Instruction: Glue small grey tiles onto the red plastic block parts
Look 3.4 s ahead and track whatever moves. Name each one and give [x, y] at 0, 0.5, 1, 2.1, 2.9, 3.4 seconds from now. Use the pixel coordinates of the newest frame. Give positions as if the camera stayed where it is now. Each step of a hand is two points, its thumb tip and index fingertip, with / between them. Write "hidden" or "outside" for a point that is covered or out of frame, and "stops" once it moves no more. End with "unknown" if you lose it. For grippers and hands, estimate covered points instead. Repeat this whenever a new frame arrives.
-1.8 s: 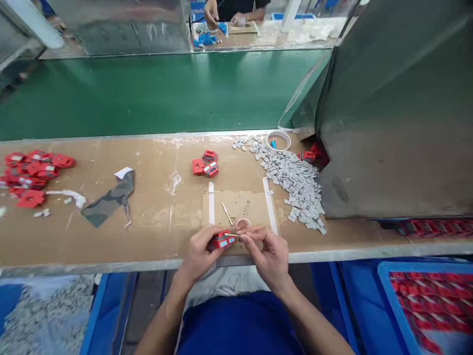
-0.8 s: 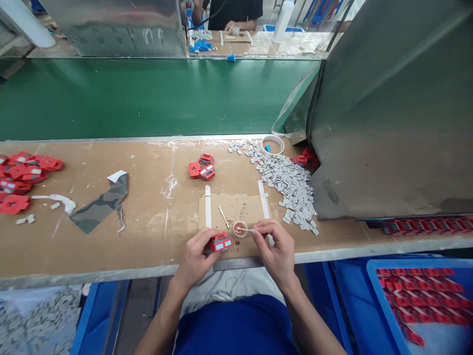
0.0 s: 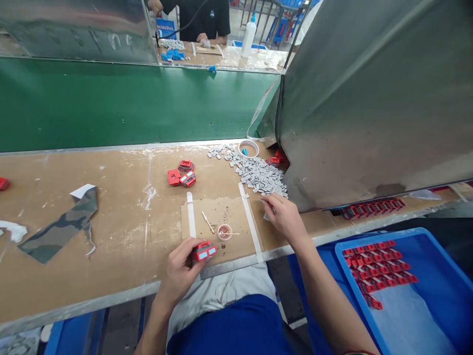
red plastic block: [205, 251] [204, 254] [208, 265] [211, 267] [216, 271] [226, 262]
left hand: [209, 252]/[209, 249] [203, 256]/[205, 237] [209, 265]/[213, 248] [214, 268]/[220, 252] [212, 276]/[215, 268] [216, 271]/[221, 269]
right hand: [264, 202]/[258, 203] [257, 214]/[254, 217] [216, 256]/[216, 259] [219, 261]/[218, 268] [216, 281]/[215, 265] [224, 274]/[223, 260]

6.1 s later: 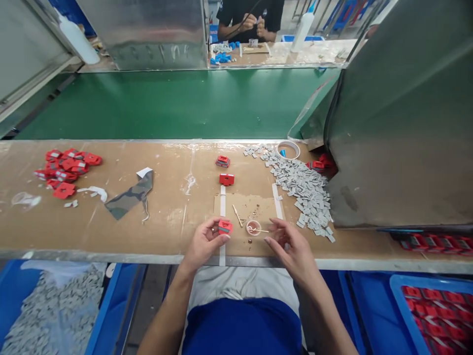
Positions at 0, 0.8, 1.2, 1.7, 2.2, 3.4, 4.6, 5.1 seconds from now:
red plastic block: [225, 227] [218, 231] [225, 228] [233, 238] [231, 237] [227, 233] stops
thin wooden glue stick: [260, 231] [259, 224] [262, 225] [262, 229] [240, 234] [260, 231] stops
left hand: [231, 236]/[227, 222] [226, 233]/[221, 229] [232, 243]/[229, 219] [236, 240]/[235, 237] [233, 240]/[236, 236] [228, 239]/[226, 234] stops
right hand: [270, 235]/[269, 224] [264, 223]/[264, 229] [272, 222]/[273, 230] [274, 226]/[275, 235] [245, 235]/[247, 242] [285, 210]/[281, 206] [286, 228]/[279, 228] [285, 230]/[282, 232]

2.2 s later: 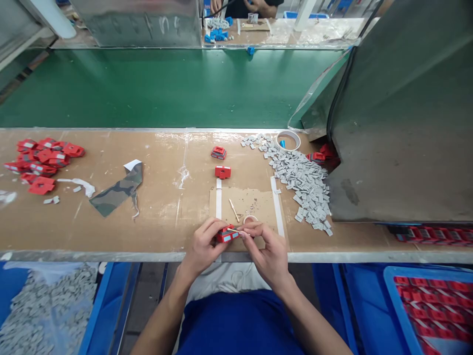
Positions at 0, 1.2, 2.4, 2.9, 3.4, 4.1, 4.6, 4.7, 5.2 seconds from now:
red plastic block: [228, 235] [221, 231] [221, 231] [220, 232] [220, 233] [224, 254] [225, 253] [225, 252] [225, 247]
thin wooden glue stick: [237, 231] [258, 226] stops
small grey tile: hidden hidden hidden hidden [273, 219] [246, 262] [233, 250] [233, 251] [233, 245]
left hand: [230, 235]/[233, 232] [224, 235]/[222, 230] [223, 234]/[223, 228] [224, 236]/[222, 230] [223, 236]/[221, 230] [225, 257]/[230, 239] [225, 256]/[231, 242] [224, 255]/[231, 242] [226, 246]/[229, 238]
right hand: [243, 232]/[245, 239] [285, 205]/[280, 200] [284, 222]/[277, 222] [282, 224]/[280, 226] [277, 226]/[270, 225] [250, 260]/[246, 261] [232, 250]/[237, 260] [232, 250]/[236, 260] [237, 248]/[232, 259]

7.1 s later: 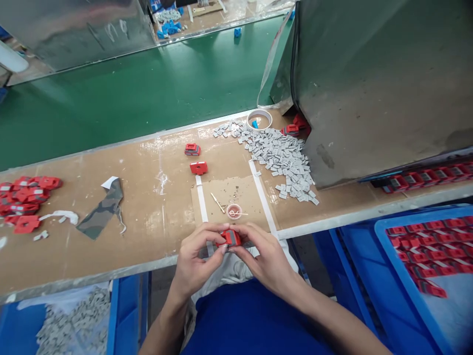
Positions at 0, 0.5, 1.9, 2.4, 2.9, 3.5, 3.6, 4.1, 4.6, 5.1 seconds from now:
red plastic block: [231, 238] [233, 238] [243, 259] [397, 195] [398, 178] hidden hidden hidden hidden hidden
red plastic block: [199, 168] [199, 168] [199, 168] [199, 168] [199, 168] [188, 173] [178, 182] [188, 216] [202, 220] [205, 221]
left hand: [223, 244]/[226, 245] [231, 248]/[230, 226] unknown
right hand: [231, 245]/[226, 232] [235, 243]/[233, 229] [246, 266]/[247, 265] [406, 205]/[396, 209] [397, 179]/[392, 183] [305, 213]/[302, 217] [294, 211]/[292, 214] [241, 214]/[236, 215] [237, 212]/[231, 216] [249, 203]/[255, 210]

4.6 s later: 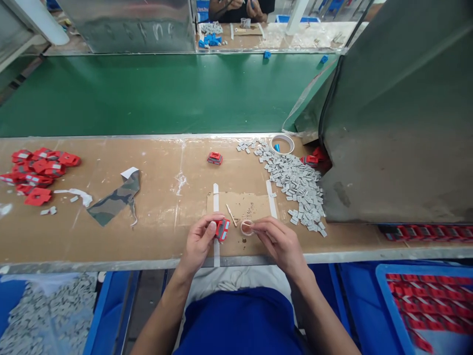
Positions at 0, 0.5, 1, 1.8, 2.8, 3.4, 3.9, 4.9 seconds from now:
red plastic block: [220, 230] [222, 231] [229, 242] [231, 243] [228, 238] [227, 239] [228, 239] [233, 256]
thin wooden glue stick: [251, 226] [257, 225] [246, 235] [239, 240] [254, 229] stops
left hand: [215, 223]/[222, 221] [227, 240]/[226, 222] [234, 248]/[231, 237] [234, 246]/[235, 240] [229, 243]/[231, 234] [229, 243]/[231, 232] [230, 244]/[230, 225] [230, 254]/[236, 241]
right hand: [255, 229]/[248, 232] [267, 222]/[270, 230] [256, 234]/[259, 241] [244, 239]/[247, 249] [281, 214]/[277, 208] [294, 200]/[287, 201] [281, 218]/[275, 216] [241, 248]/[241, 254]

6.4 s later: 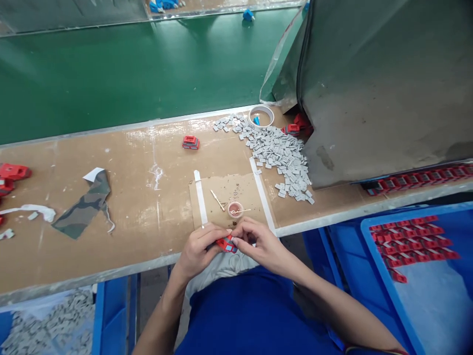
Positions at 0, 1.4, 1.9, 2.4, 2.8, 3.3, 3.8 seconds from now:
red plastic block: [227, 245] [241, 241] [245, 241] [238, 245] [235, 247] [231, 250] [355, 227]
left hand: [228, 244]/[233, 235] [233, 246]/[236, 247] [237, 250]/[240, 244] [238, 249]/[248, 230] [234, 251]/[248, 233] [234, 260]/[241, 238] [204, 164]/[205, 144]
right hand: [231, 239]/[233, 244] [238, 250]/[232, 233] [242, 251]/[237, 235] [247, 245]/[242, 246] [242, 245]/[243, 251] [241, 252]/[245, 259] [363, 226]/[356, 235]

